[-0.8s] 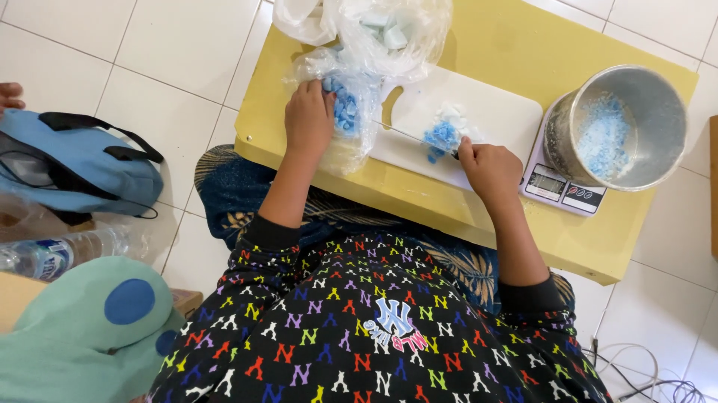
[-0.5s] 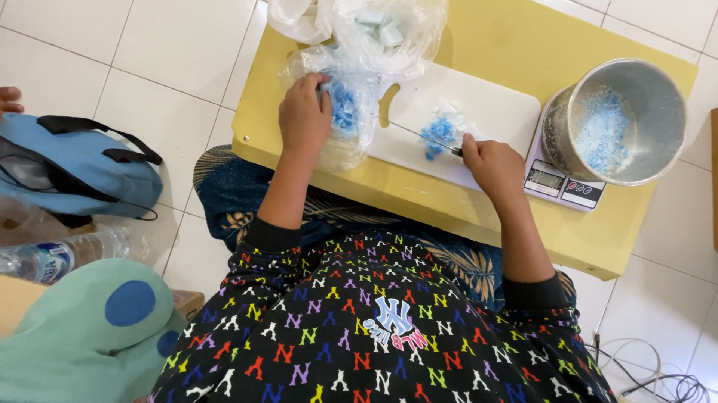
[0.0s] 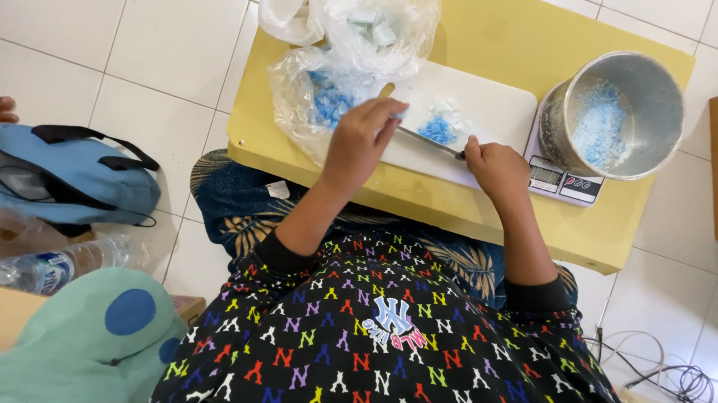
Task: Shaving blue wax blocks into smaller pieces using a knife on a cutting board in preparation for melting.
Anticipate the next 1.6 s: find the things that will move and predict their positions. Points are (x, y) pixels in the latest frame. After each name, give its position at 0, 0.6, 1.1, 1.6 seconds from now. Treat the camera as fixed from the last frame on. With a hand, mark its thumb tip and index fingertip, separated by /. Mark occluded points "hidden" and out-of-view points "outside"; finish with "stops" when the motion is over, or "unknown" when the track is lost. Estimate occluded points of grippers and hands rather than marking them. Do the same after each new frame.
black-handled knife: (438, 146) (440, 126) (450, 142) (453, 139)
left hand: (399, 120)/(407, 110) (431, 153)/(438, 149) (438, 124)/(448, 106) (438, 101)/(433, 64)
right hand: (468, 143)/(473, 172) (478, 124)/(474, 171) (472, 132)/(478, 172) (475, 132)/(471, 159)

